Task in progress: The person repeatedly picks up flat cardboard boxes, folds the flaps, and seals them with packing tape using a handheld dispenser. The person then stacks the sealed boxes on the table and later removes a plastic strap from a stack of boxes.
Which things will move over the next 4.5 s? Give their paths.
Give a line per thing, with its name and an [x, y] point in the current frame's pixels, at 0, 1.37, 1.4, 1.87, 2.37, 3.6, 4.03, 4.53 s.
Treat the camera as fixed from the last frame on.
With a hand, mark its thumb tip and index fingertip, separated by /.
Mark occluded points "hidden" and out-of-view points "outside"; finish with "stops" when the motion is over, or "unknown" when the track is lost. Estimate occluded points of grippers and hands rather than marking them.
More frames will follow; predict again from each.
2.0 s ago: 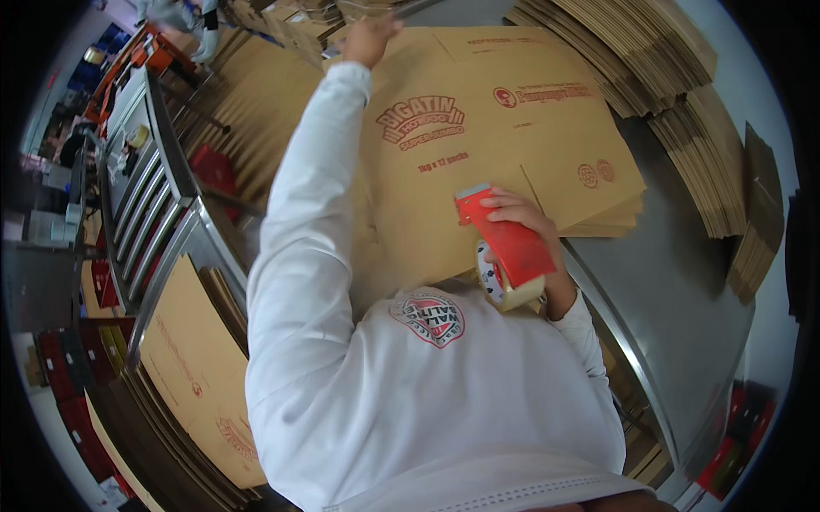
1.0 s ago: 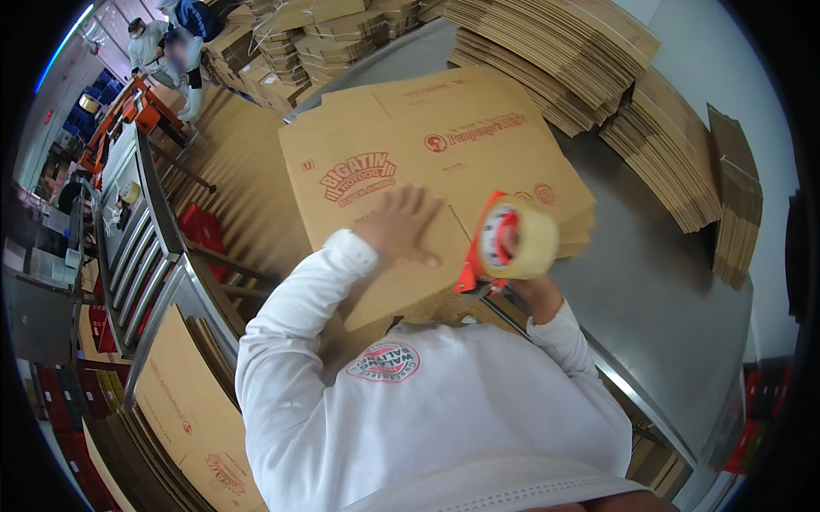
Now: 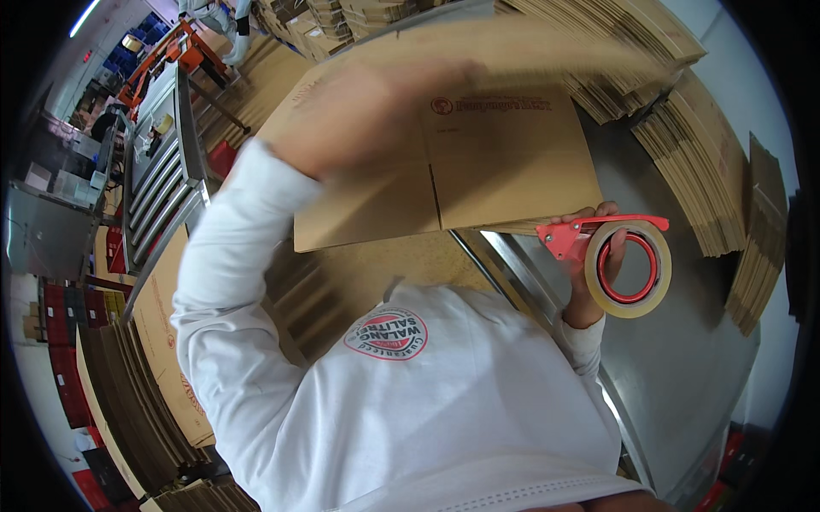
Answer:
red tape dispenser with tape roll: [612, 259] [437, 199] [442, 198] [455, 247] [452, 218] [584, 214] [533, 174] [515, 163]
flat printed cardboard box: [442, 70] [409, 142] [409, 142] [444, 149] [432, 143] [422, 168] [388, 163] [166, 329]
left hand: [410, 101]/[454, 59] [415, 97]/[442, 101] [418, 81]/[443, 84] [378, 83]/[360, 68] [425, 188]/[441, 164] [283, 202]/[284, 208] [263, 237]/[263, 231] [200, 403]/[195, 404]
right hand: [627, 230]/[597, 213] [430, 217]/[443, 194] [432, 216]/[448, 190] [442, 246]/[442, 220] [432, 199]/[428, 188] [590, 195]/[556, 188] [536, 153]/[499, 157] [519, 144]/[480, 146]

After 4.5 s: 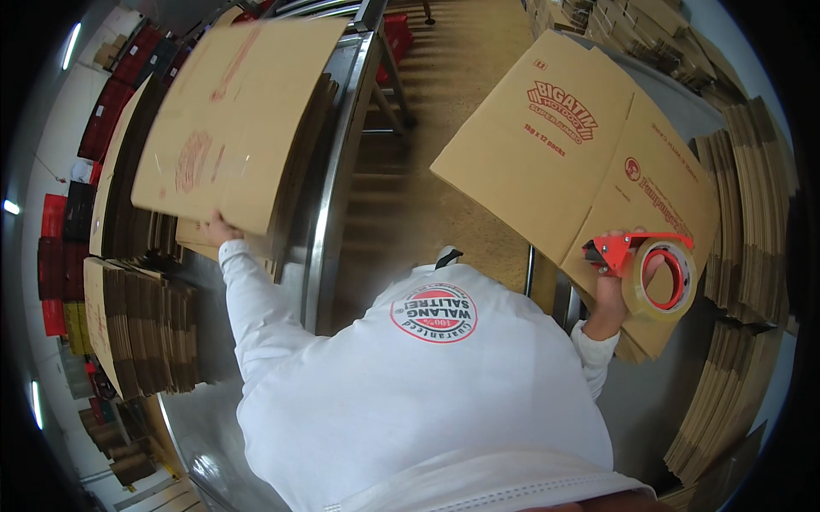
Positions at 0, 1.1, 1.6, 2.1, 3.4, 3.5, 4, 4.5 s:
red tape dispenser with tape roll: [647, 270] [568, 226] [596, 224] [536, 250] [638, 389] [640, 393] [645, 399] [644, 353]
flat printed cardboard box: [237, 122] [244, 141] stops
flat printed cardboard box: [583, 160] [583, 160] [583, 160] [598, 205] [638, 203] [693, 197] [552, 59] [591, 175]
left hand: [215, 205]/[209, 202] [550, 107]/[599, 168] [644, 113]/[654, 136] [581, 85]/[583, 58] [602, 307]/[639, 325] [646, 273]/[702, 305] [519, 120]/[517, 110] [557, 221]/[583, 219]
right hand: [663, 262]/[638, 231] [549, 219]/[580, 218] [563, 219]/[600, 210] [540, 226]/[553, 215] [658, 375]/[637, 354] [663, 382]/[642, 357] [670, 407]/[668, 351] [657, 372]/[677, 314]

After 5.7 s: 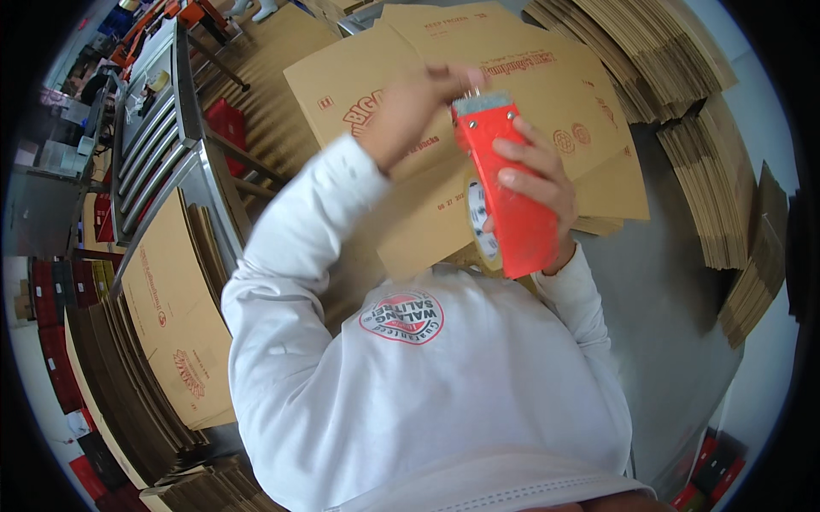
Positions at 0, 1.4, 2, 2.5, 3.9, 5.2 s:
red tape dispenser with tape roll: [506, 189] [497, 165] [602, 165] [577, 140] [651, 247] [584, 245]
flat printed cardboard box: [451, 134] [454, 118] [391, 134] [166, 317] [211, 260] [211, 260]
flat printed cardboard box: [609, 186] [609, 186] [609, 186] [609, 186] [609, 186] [483, 141]
left hand: [454, 68]/[465, 73] [429, 184]/[416, 121] [240, 202]/[240, 192] [193, 399]/[185, 400] [547, 161]/[551, 156] [560, 90]/[547, 63]
right hand: [487, 216]/[501, 185] [494, 153]/[483, 150] [604, 155]/[580, 148] [573, 126]/[550, 121] [634, 241]/[662, 221] [567, 239]/[585, 213]

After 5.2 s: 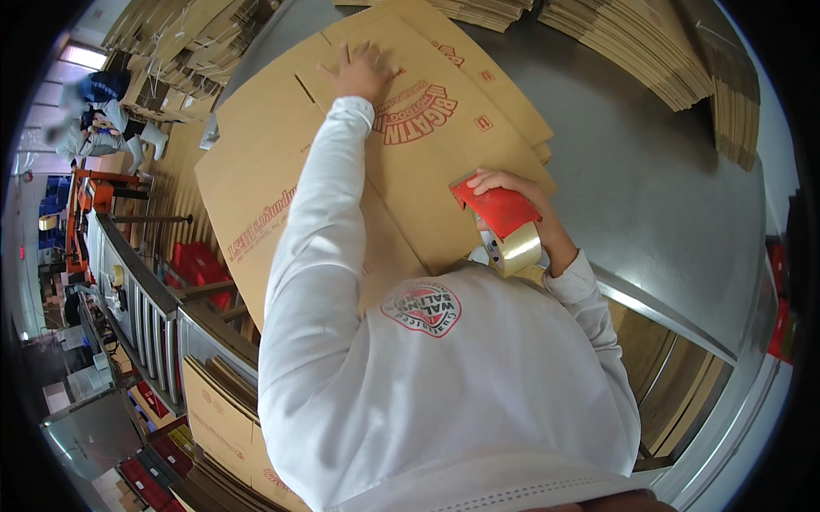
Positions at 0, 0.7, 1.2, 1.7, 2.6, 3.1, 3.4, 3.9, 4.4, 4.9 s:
red tape dispenser with tape roll: [502, 224] [475, 142] [492, 127] [583, 208] [579, 168] [576, 140] [458, 227] [341, 231] [374, 271] [320, 210]
flat printed cardboard box: [372, 166] [356, 157] [364, 150] [371, 142] [141, 112] [349, 157] [342, 160] [342, 160] [376, 152] [347, 160]
left hand: [401, 65]/[374, 48] [451, 152]/[448, 113] [464, 164]/[458, 114] [282, 92]/[267, 93] [81, 120]/[89, 89] [397, 247]/[402, 232] [334, 180]/[417, 170] [298, 162]/[323, 146] [240, 141]/[229, 138] [316, 206]/[309, 178]
right hand: [482, 228]/[482, 193] [449, 146]/[449, 139] [481, 119]/[474, 119] [570, 192]/[578, 179] [577, 140]/[556, 143] [577, 109]/[543, 107] [436, 235]/[449, 182] [342, 251]/[325, 220] [352, 271]/[344, 248] [309, 207]/[312, 199]

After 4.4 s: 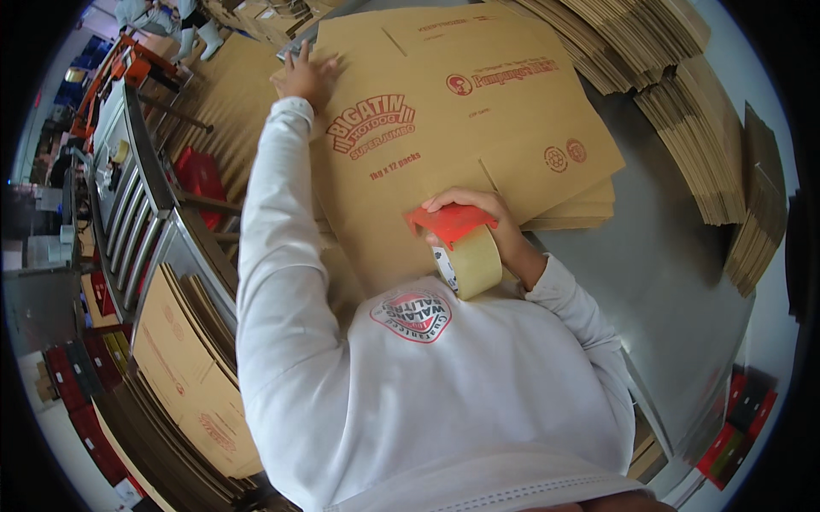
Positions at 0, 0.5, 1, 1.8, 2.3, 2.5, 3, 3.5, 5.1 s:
red tape dispenser with tape roll: [459, 248] [406, 167] [494, 175] [545, 145] [543, 155] [530, 153] [541, 198] [586, 156] [628, 232]
flat printed cardboard box: [459, 141] [443, 134] [446, 136] [317, 243] [174, 396] [194, 392] [199, 401] stops
flat printed cardboard box: [639, 136] [639, 136] [639, 136] [639, 136] [639, 136] [639, 136] [458, 114] [466, 131] [476, 138]
left hand: [339, 63]/[325, 55] [392, 162]/[398, 132] [405, 206]/[377, 149] [271, 300]/[266, 281] [231, 435]/[226, 449] [250, 443]/[249, 446] [477, 142]/[477, 106] [494, 169]/[486, 138] [522, 177]/[529, 124]
right hand: [436, 239]/[436, 213] [400, 159]/[400, 153] [487, 162]/[475, 163] [528, 138]/[504, 141] [535, 136]/[509, 135] [527, 138]/[500, 134] [523, 177]/[529, 165] [565, 137]/[577, 116] [624, 218]/[617, 211]

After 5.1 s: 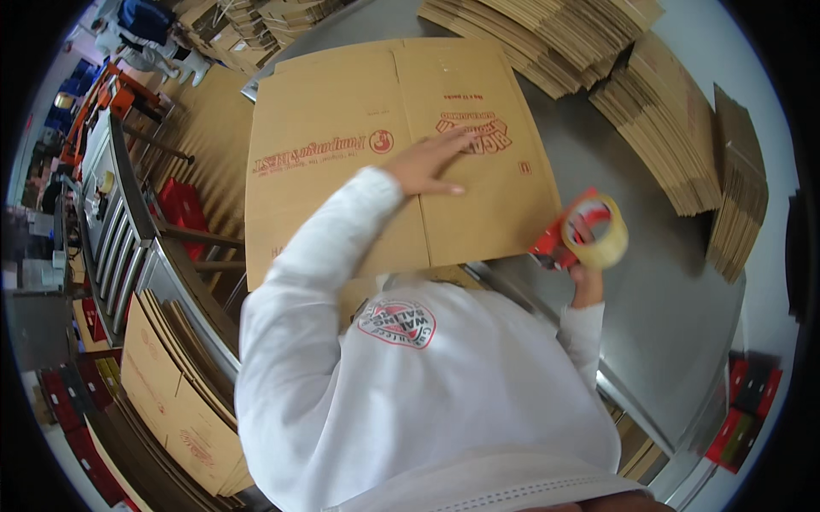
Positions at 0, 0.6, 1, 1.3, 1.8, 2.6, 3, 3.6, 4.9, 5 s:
red tape dispenser with tape roll: [583, 233] [658, 256] [679, 323] [639, 279] [352, 206] [330, 274] [328, 243] [367, 197] [445, 146] [444, 147]
flat printed cardboard box: [397, 154] [352, 172] [336, 27] [359, 133] [322, 167] [382, 157] [376, 159] [370, 167] [113, 323] [112, 333]
left hand: [459, 188]/[466, 135] [171, 212]/[187, 200] unknown
right hand: [576, 219]/[570, 212] [675, 243]/[654, 219] [694, 320]/[691, 277] [666, 277]/[648, 231] [343, 219]/[340, 186] [315, 251]/[306, 244] [314, 218]/[313, 214] [363, 190]/[363, 187] [446, 129]/[419, 136] [443, 132]/[419, 136]

